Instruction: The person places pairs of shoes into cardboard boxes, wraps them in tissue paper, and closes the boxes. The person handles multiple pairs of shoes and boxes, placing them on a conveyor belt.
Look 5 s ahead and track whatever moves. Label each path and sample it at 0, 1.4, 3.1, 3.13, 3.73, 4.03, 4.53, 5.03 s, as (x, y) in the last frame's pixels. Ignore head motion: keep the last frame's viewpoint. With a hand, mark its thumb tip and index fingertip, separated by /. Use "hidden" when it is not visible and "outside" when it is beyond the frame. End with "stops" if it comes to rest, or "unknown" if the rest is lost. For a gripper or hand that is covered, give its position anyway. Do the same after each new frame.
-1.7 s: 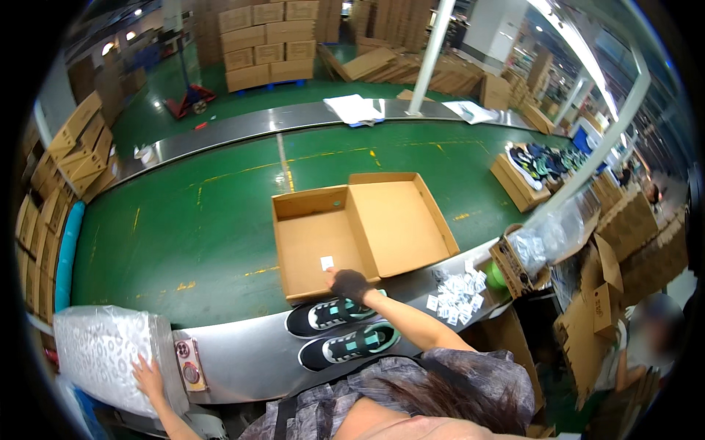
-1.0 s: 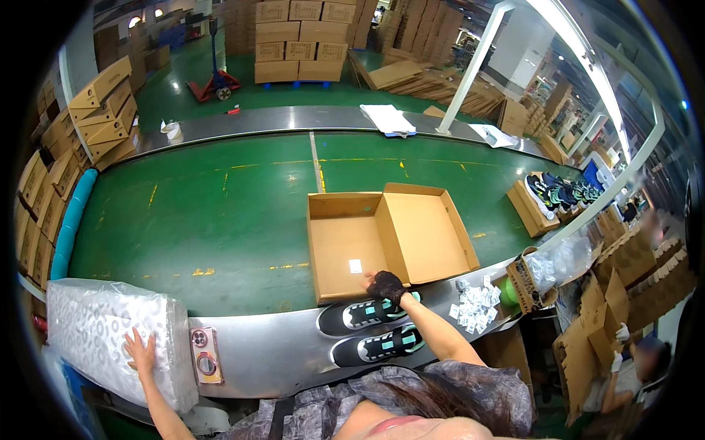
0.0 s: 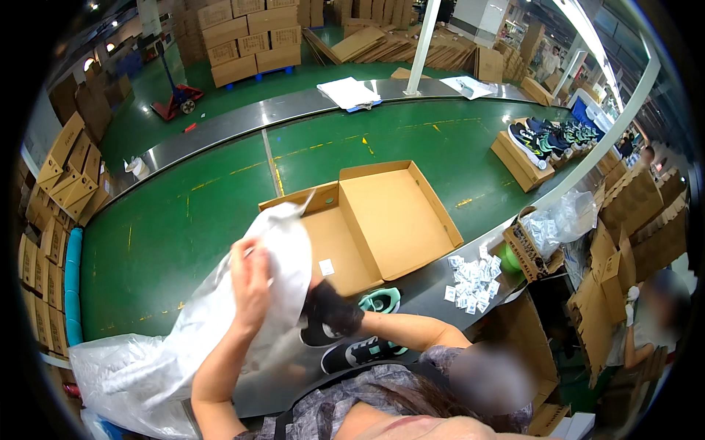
brown 361 kids shoe box: (361, 229) (361, 229) (361, 229) (361, 229) (324, 218) (282, 249) (309, 260) (330, 286)
black and mint sneaker: (355, 313) (355, 313) (289, 259) (278, 256) (306, 239) hidden hidden hidden
white patterned tissue paper sheet: (226, 308) (332, 238) (329, 218) (329, 218) (329, 218) hidden hidden hidden
left hand: (258, 252)/(256, 241) (258, 293)/(259, 297) (297, 283)/(279, 267) (287, 271)/(275, 260) (250, 270)/(258, 269) (239, 284)/(249, 287) (262, 284)/(270, 283) (284, 315)/(286, 309)
right hand: (293, 309)/(287, 264) (384, 341)/(382, 322) (350, 283)/(345, 269) (351, 283)/(348, 267) (352, 273)/(362, 259) (327, 290)/(310, 278) (325, 320)/(314, 300) (323, 355)/(315, 339)

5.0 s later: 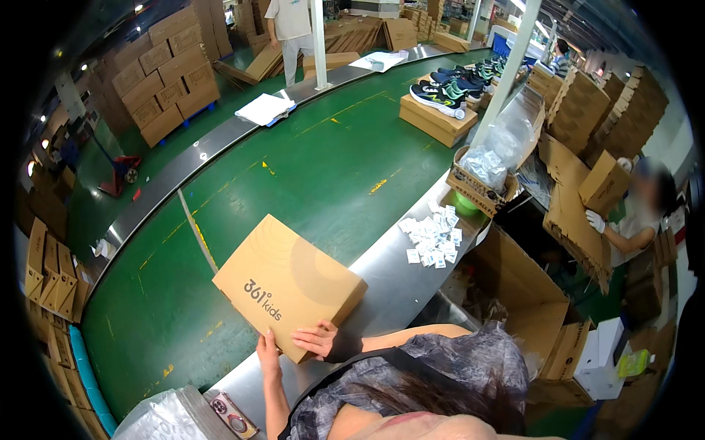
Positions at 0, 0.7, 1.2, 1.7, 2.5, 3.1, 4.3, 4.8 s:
brown 361 kids shoe box: (289, 286) (226, 345) hidden hidden hidden hidden hidden hidden
brown 361 kids shoe box: (436, 119) (436, 119) (436, 119) (436, 119) (436, 119) (429, 119) (339, 198) (339, 198)
black and mint sneaker: (437, 99) (437, 99) (437, 99) (437, 99) (437, 99) (437, 99) (437, 99) (321, 186)
black and mint sneaker: (451, 89) (451, 89) (451, 89) (451, 89) (451, 89) (451, 89) (451, 89) (348, 161)
left hand: (268, 329)/(269, 324) (197, 386)/(204, 371) outside outside/(219, 393) outside/(262, 430) (324, 301)/(309, 301) (335, 328)/(309, 335) (343, 335)/(318, 329)
right hand: (314, 353)/(299, 340) (358, 313)/(361, 295) (373, 308)/(374, 296) (374, 307)/(374, 294) (373, 308)/(373, 295) (421, 137)/(425, 142) (357, 203)/(353, 182) (342, 208)/(340, 183)

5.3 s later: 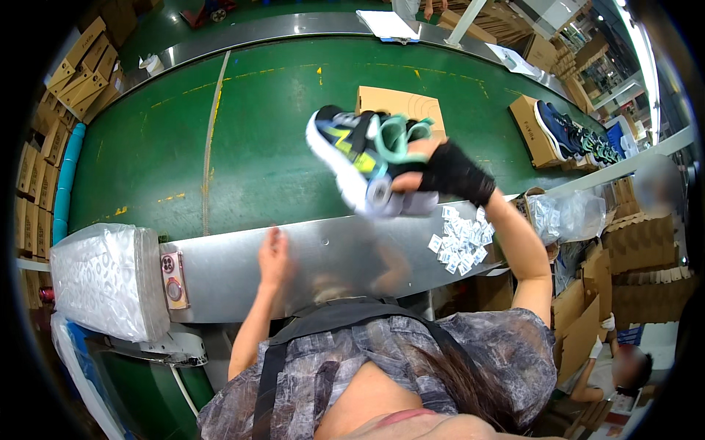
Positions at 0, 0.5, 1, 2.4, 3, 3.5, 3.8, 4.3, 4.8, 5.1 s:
brown 361 kids shoe box: (401, 126) (404, 143) (377, 132) (351, 146) stops
black and mint sneaker: (355, 157) (315, 281) (315, 281) (315, 281) (315, 281) (315, 281) (315, 281) (315, 281) (315, 282) (296, 276)
black and mint sneaker: (399, 148) (319, 239) stops
white patterned tissue paper sheet: hidden (104, 277) (104, 277) (104, 277) (107, 278) (98, 252) (168, 172) (354, 165) (386, 171) (366, 167)
left hand: (284, 237)/(275, 227) (337, 216)/(324, 226) (334, 205)/(322, 205) (128, 280)/(115, 287) (97, 295)/(100, 298) (101, 239)/(104, 234) (279, 140)/(283, 129) (237, 182)/(216, 166) (235, 206)/(239, 206) (226, 176)/(227, 175)
right hand: (397, 189)/(401, 169) (358, 217)/(358, 205) (415, 179)/(430, 156) (411, 267)/(418, 255) unknown

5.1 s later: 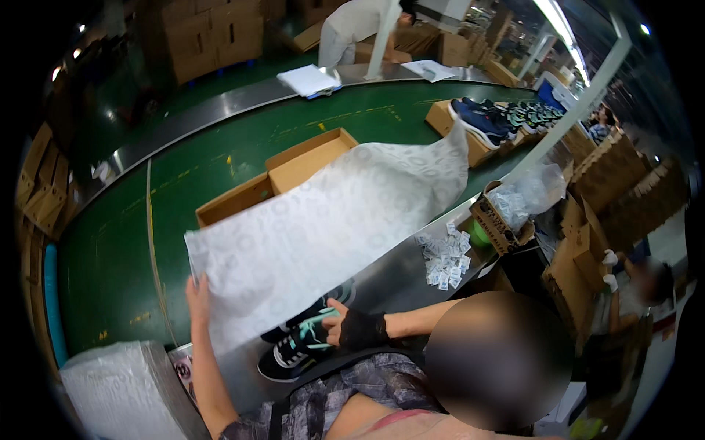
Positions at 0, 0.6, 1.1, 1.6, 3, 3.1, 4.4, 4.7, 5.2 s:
brown 361 kids shoe box: (282, 192) (282, 192) (282, 192) (282, 192) (282, 192) (255, 237) (121, 367) outside hidden
black and mint sneaker: (300, 350) (238, 257) (216, 260) hidden hidden hidden hidden hidden hidden
black and mint sneaker: (319, 310) (319, 310) (319, 310) (319, 310) (228, 249) (248, 248) hidden hidden hidden
white patterned tissue paper sheet: (325, 231) (287, 222) (280, 221) (260, 234) (258, 231) (265, 233) hidden hidden hidden
brown FitVille shoe box: (457, 134) (457, 134) (457, 134) (457, 134) (457, 134) (457, 134) (457, 134) (457, 134) (425, 147)
left hand: (204, 278)/(204, 277) (157, 249)/(161, 246) (149, 237)/(147, 244) (237, 270)/(227, 252) (212, 244)/(222, 248) (236, 244)/(246, 252) (147, 406)/(133, 399) outside (164, 394)/(172, 390)
right hand: (339, 344)/(342, 340) (248, 267)/(252, 261) (226, 264)/(230, 263) (302, 268)/(298, 253) (307, 305)/(306, 296) (302, 277)/(303, 275) (328, 263)/(323, 243) (397, 261)/(403, 248) (451, 175)/(449, 179)

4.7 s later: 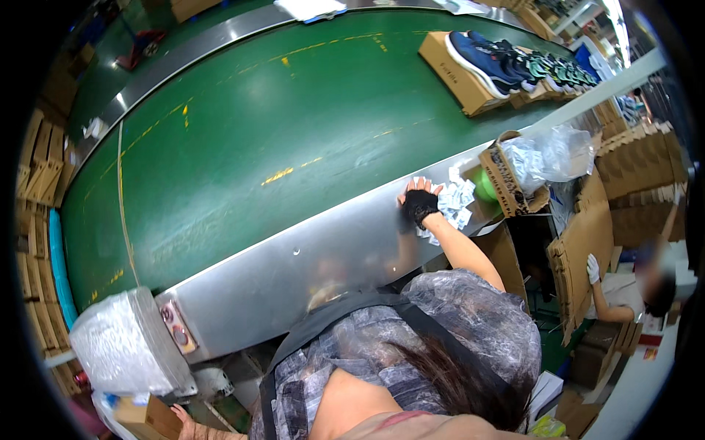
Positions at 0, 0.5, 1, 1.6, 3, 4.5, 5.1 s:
brown FitVille shoe box: (458, 75) (455, 72) (451, 75) (316, 132) stops
navy blue sneaker: (478, 64) (478, 64) (478, 64) (478, 64) (297, 133) (280, 136) (265, 138)
left hand: (157, 400)/(164, 393) (158, 341)/(167, 334) (178, 340)/(186, 335) (298, 150)/(283, 139) (277, 100)/(277, 98) (259, 107)/(259, 106) (268, 132)/(273, 109)
right hand: (400, 198)/(410, 185) (472, 112)/(470, 115) (474, 104)/(471, 105) (344, 163)/(338, 167) (292, 88)/(290, 86) (278, 105)/(272, 92) (335, 113)/(336, 76)

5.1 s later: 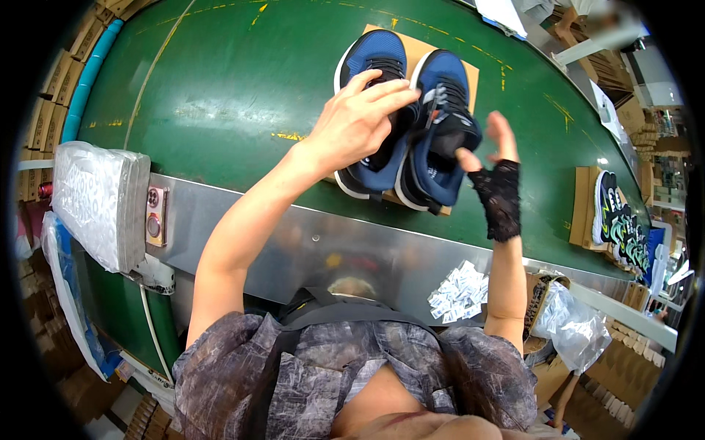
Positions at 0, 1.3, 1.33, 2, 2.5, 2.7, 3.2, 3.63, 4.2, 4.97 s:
brown FitVille shoe box: (405, 121) (407, 132) (409, 138) (410, 111) (409, 120) (426, 125) (432, 130) (420, 110) (475, 95) (428, 121)
navy blue sneaker: (371, 113) (260, 244) stops
left hand: (381, 113)/(408, 95) (333, 139)/(322, 92) (335, 132)/(324, 85) (282, 92)/(303, 91) (296, 118)/(318, 118) (307, 111)/(332, 112) (331, 115)/(346, 114) (325, 123)/(309, 100) (452, 150)/(500, 124) (365, 195)/(348, 178)
right hand: (462, 153)/(494, 117) (515, 177)/(537, 141) (522, 172)/(541, 139) (536, 127)/(538, 114) (536, 158)/(538, 133) (556, 186)/(565, 157) (557, 186)/(557, 166) (539, 208)/(542, 188) (474, 152)/(506, 133) (559, 330)/(557, 322)

